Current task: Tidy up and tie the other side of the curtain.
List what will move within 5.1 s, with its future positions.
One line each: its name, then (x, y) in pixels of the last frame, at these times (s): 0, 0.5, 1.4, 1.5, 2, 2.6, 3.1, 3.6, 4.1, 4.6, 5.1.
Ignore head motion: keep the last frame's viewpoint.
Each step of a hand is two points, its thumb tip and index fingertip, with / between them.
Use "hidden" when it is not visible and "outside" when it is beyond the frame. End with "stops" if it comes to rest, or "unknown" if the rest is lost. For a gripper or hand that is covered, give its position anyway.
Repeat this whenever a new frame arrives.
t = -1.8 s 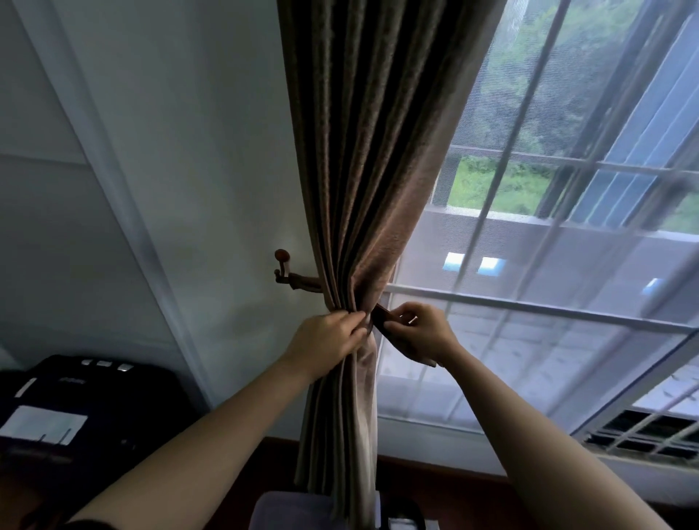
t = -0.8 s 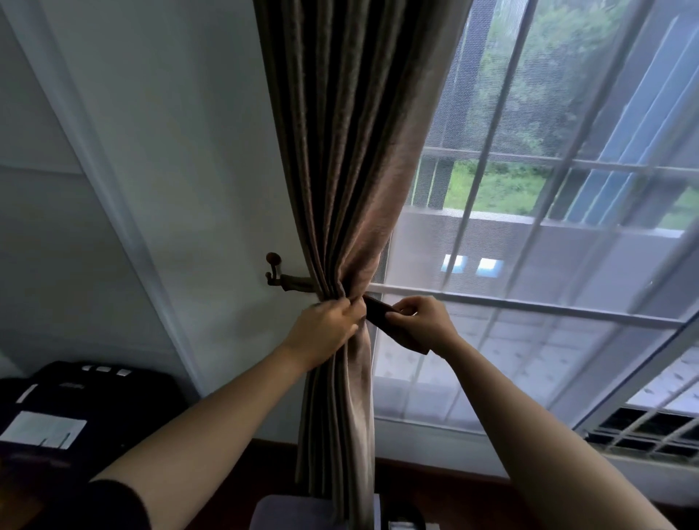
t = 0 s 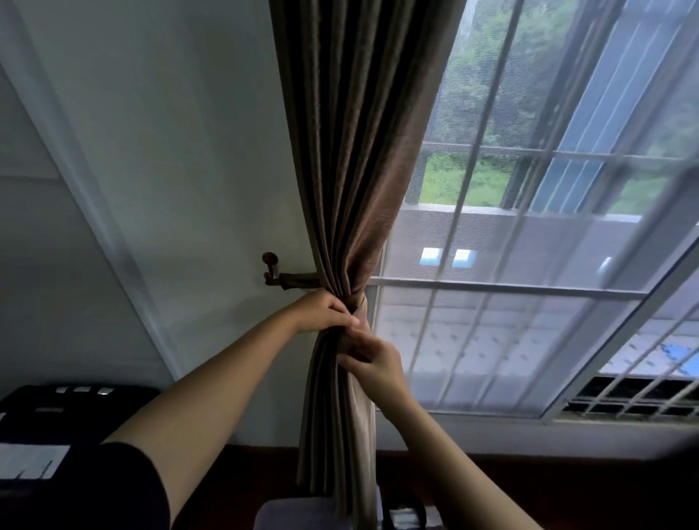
brown pleated curtain: (354, 208) (352, 204) (334, 193) (332, 191) (328, 201) (320, 205) (328, 210) (338, 229) (293, 241) (313, 238) (319, 238)
brown fabric curtain tieback: (352, 310) (336, 324) (272, 281) (269, 278) (267, 278) (289, 282) (275, 272) (266, 280) stops
left hand: (357, 324)/(352, 328) (348, 316)/(348, 319) (263, 275)/(263, 271) (261, 271)/(260, 267) (265, 270)/(267, 272) (264, 285)/(268, 280) (270, 289)/(269, 281) (288, 328)/(298, 312) (276, 346)/(273, 340) (285, 340)/(279, 335) (284, 343)/(279, 347)
right hand: (340, 365)/(341, 334) (316, 272)/(377, 227) (300, 260)/(357, 216) (297, 258)/(354, 215) (296, 254)/(348, 212) (299, 256)/(346, 216) (298, 257)/(348, 223) (304, 337)/(327, 304) (292, 338)/(287, 314) (317, 347)/(323, 334) (312, 347)/(319, 346)

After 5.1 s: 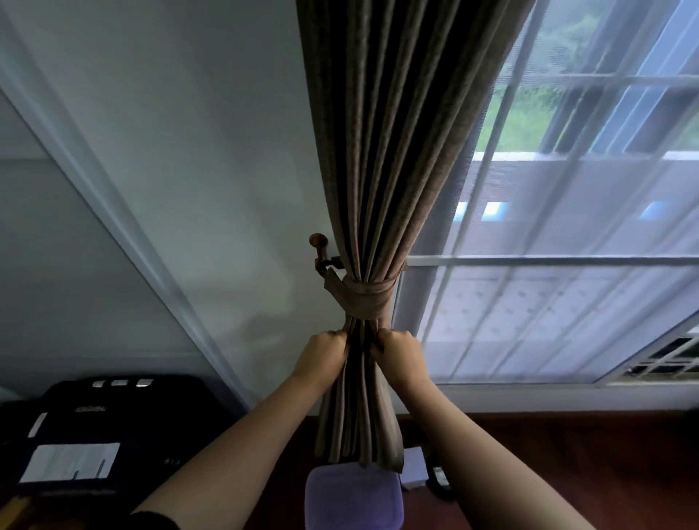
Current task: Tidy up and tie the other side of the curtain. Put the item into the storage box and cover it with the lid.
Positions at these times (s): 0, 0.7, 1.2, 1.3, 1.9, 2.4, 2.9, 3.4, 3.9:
brown pleated curtain: (377, 213) (381, 190) (379, 195) (381, 195) (384, 456) stops
translucent purple storage box: (354, 503) (354, 503) (354, 503) (354, 503) (354, 503) (354, 503) (354, 503) outside outside
translucent purple lid: (354, 499) (354, 499) (354, 499) (354, 499) (354, 499) (354, 499) (354, 499) (373, 529) outside
left hand: (345, 339)/(338, 343) (330, 280)/(339, 289) (340, 292)/(343, 297) (340, 291)/(339, 291) (315, 306)/(325, 315) (336, 428)/(337, 445) (338, 517)/(331, 515) (321, 512)/(309, 513) outside
right hand: (376, 341)/(382, 338) (409, 278)/(403, 256) (391, 295)/(370, 267) (392, 283)/(383, 258) (391, 296)/(406, 277) (417, 417)/(421, 397) (423, 517)/(431, 493) (394, 506)/(405, 492) outside/(402, 517)

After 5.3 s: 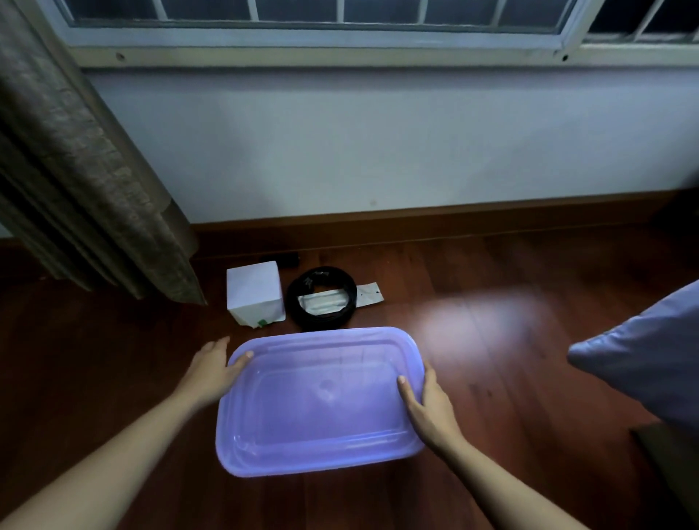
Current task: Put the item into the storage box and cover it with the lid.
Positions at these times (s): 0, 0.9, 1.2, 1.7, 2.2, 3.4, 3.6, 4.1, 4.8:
translucent purple lid: (322, 399) (322, 399) (324, 395) (460, 314) (466, 341) (457, 342) stops
small white cardboard box: (256, 293) (256, 293) (256, 293) (256, 293) (256, 293) (255, 267) (274, 317) (284, 381) (284, 379)
left hand: (252, 352)/(227, 336) (256, 350)/(242, 348) (249, 347)/(236, 356) (247, 367)/(224, 334) (243, 371)/(234, 333) (283, 288)/(263, 260) (299, 356)/(285, 313) (303, 409)/(301, 361) (281, 326)/(278, 305)
right hand: (400, 378)/(421, 359) (408, 370)/(422, 357) (411, 365)/(422, 356) (497, 366)/(525, 361) (480, 397)/(505, 409) (418, 404)/(422, 348) (418, 402)/(422, 347) (418, 401)/(420, 346) (395, 368)/(412, 330)

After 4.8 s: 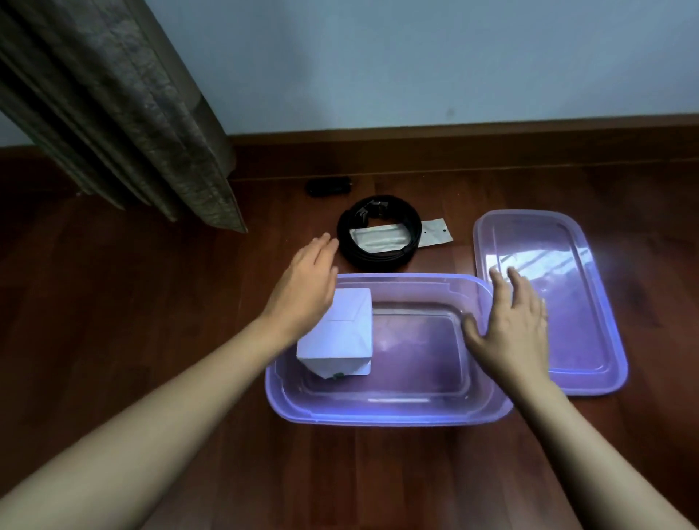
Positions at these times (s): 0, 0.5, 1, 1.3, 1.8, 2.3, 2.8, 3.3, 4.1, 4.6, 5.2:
coiled black belt: (379, 233) (383, 233) (384, 218) (426, 260) (428, 343) (431, 349) stops
white plastic packet with watch strap: (398, 236) (398, 236) (398, 236) (398, 236) (398, 236) (409, 235) (410, 210) (449, 313) (428, 312) (428, 312) (417, 305)
left hand: (334, 263)/(329, 238) (368, 226)/(337, 207) (347, 202)/(345, 203) (390, 226)/(398, 228) (407, 298)/(416, 288) (388, 228)/(387, 220) (383, 230)/(383, 215) (394, 304)/(419, 299) (390, 334)/(395, 320) (404, 291)/(399, 273) (325, 200)/(326, 174)
right hand: (468, 323)/(494, 279) (490, 336)/(491, 280) (491, 338)/(488, 282) (491, 314)/(488, 285) (495, 315)/(490, 281) (495, 316)/(491, 283) (498, 317)/(490, 283) (525, 314)/(530, 293) (460, 340)/(442, 299) (437, 328)/(437, 300) (440, 332)/(435, 298)

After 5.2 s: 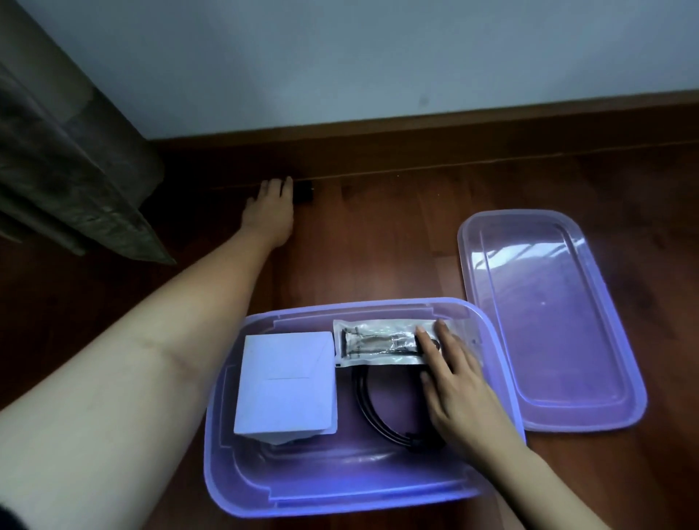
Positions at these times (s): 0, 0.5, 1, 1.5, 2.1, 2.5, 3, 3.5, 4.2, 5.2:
translucent purple lid: (549, 317) (549, 317) (549, 317) (549, 317) (549, 317) (549, 317) (549, 317) (549, 317) (549, 317) (578, 264)
small white cardboard box: (287, 387) (287, 387) (287, 387) (289, 400) (263, 428) (301, 395) (287, 399) (287, 394) (294, 376) (295, 374)
white plastic packet with watch strap: (395, 342) (400, 351) (417, 383) (417, 383) (417, 383) (417, 383) (417, 383) (409, 377) (405, 353) (405, 353)
small black flashlight: (296, 192) (349, 262) (439, 410) (419, 419) stops
left hand: (284, 210)/(283, 179) (349, 258)/(351, 240) (404, 419)/(407, 416) (324, 375)/(296, 325) (299, 389)/(254, 321) (259, 355)/(302, 350) (266, 395)/(247, 366) (282, 391)/(248, 336) (319, 427)/(303, 371) (311, 407)/(301, 334)
right hand: (426, 372)/(418, 326) (456, 359)/(441, 312) (482, 357)/(470, 312) (351, 455)/(337, 392) (336, 411)/(344, 388) (334, 414)/(321, 363) (303, 444)/(319, 371) (373, 386)/(384, 340) (471, 329)/(512, 301) (650, 357)/(684, 370)

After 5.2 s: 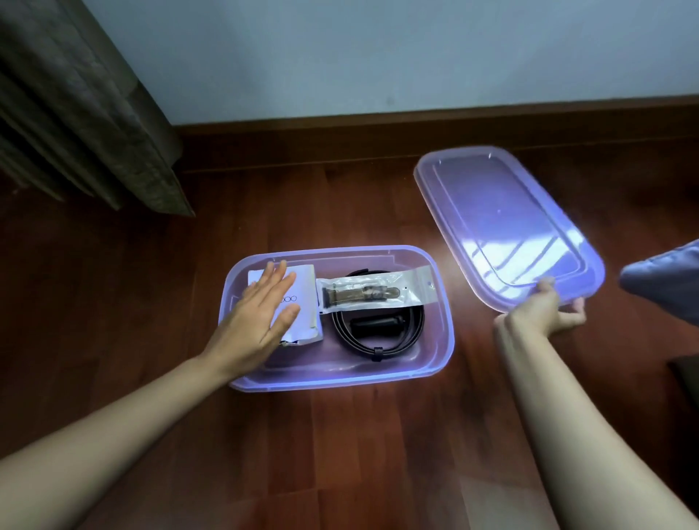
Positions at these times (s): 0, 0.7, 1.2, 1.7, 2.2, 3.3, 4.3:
translucent purple storage box: (337, 319) (337, 319) (336, 325) (338, 322) (241, 331) outside outside
translucent purple lid: (507, 227) (338, 306) (337, 312) (339, 313) (247, 320) outside outside
small white cardboard box: (287, 304) (287, 304) (287, 304) (287, 304) (194, 328) outside outside
coiled black belt: (378, 316) (378, 316) (378, 316) (378, 316) (279, 315) outside outside
white plastic packet with watch strap: (376, 292) (376, 292) (376, 292) (376, 292) (285, 288) outside (19, 192)
left hand: (297, 299)/(290, 263) (238, 329)/(216, 294) (221, 304)/(216, 289) (225, 301)/(216, 282) (79, 321)/(115, 342) outside outside
right hand: (541, 279)/(567, 290) (437, 297)/(442, 275) (432, 292)/(444, 273) (428, 289)/(449, 280) (313, 264)/(330, 279) (12, 258)/(37, 255) (33, 248)/(65, 234)

